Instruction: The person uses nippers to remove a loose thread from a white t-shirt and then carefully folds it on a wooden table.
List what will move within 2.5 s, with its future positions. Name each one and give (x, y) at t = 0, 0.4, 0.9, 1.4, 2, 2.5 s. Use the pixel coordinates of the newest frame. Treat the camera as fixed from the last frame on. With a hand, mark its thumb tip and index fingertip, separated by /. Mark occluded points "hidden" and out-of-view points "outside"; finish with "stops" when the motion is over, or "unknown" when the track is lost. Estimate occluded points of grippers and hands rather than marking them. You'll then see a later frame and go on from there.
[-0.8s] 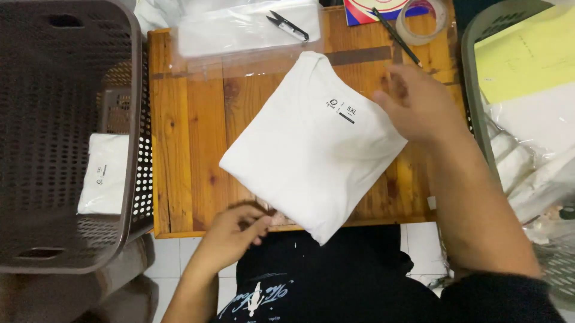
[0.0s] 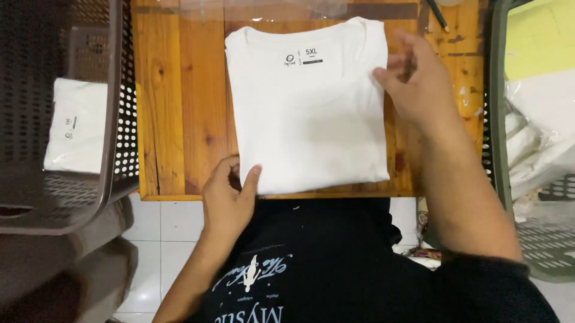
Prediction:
folded white t-shirt: (308, 109) (306, 110) (312, 115) (315, 115) (291, 107) (291, 107)
left hand: (257, 169)/(246, 166) (250, 179)/(246, 185) (250, 101)/(237, 99) (232, 58)/(232, 60) (352, 158)/(355, 111) (370, 187)/(389, 153)
right hand: (379, 73)/(398, 36) (384, 166)/(394, 163) (376, 103)/(387, 93) (383, 37)/(386, 40) (351, 131)/(360, 93) outside

